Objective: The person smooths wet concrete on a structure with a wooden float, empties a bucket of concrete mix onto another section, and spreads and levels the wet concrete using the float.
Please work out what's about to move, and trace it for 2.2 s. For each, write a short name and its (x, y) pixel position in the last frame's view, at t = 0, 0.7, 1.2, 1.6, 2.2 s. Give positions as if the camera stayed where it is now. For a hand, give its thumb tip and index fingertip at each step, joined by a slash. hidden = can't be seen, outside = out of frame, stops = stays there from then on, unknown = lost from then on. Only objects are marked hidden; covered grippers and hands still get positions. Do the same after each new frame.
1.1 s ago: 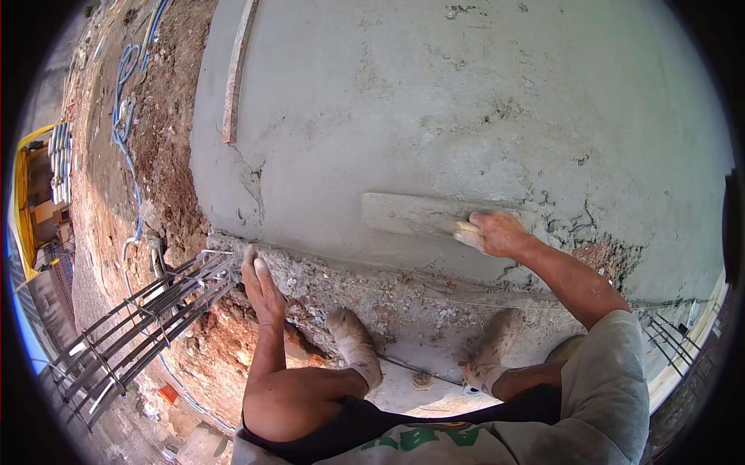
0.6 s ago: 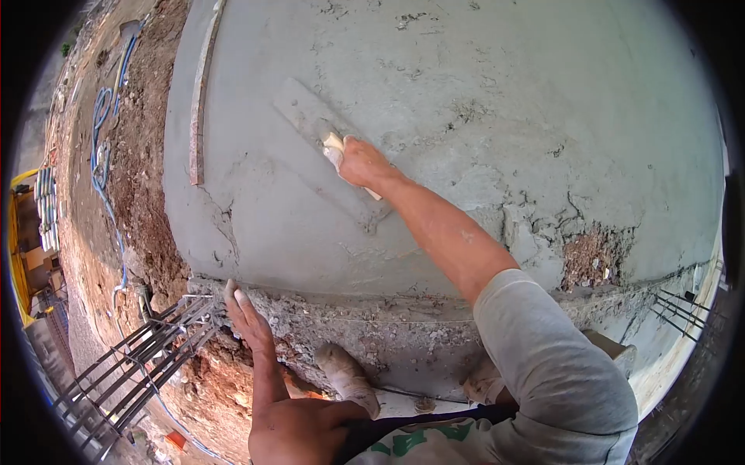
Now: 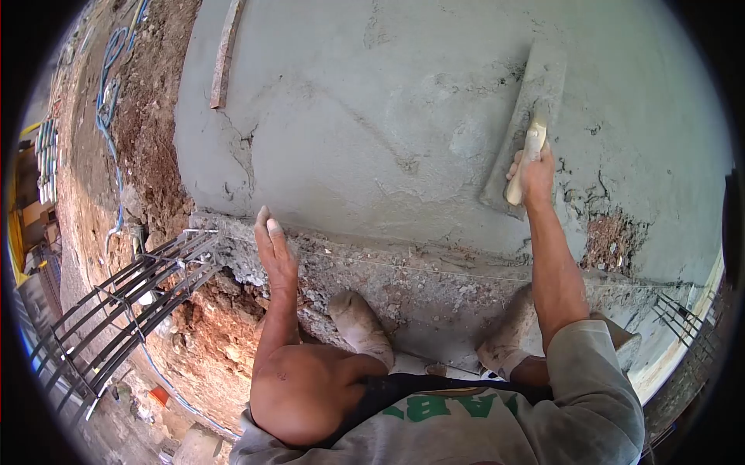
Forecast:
wooden float: (530, 130) (384, 127) (542, 177) (631, 213) (645, 187)
left hand: (270, 223)/(264, 208) (244, 245)/(242, 229) (299, 227)/(289, 203) (307, 228)/(295, 203) (208, 333)/(207, 225)
right hand: (529, 143)/(524, 146) (369, 151)/(389, 156) (536, 195)/(542, 200) (624, 218)/(622, 222) (642, 206)/(629, 199)

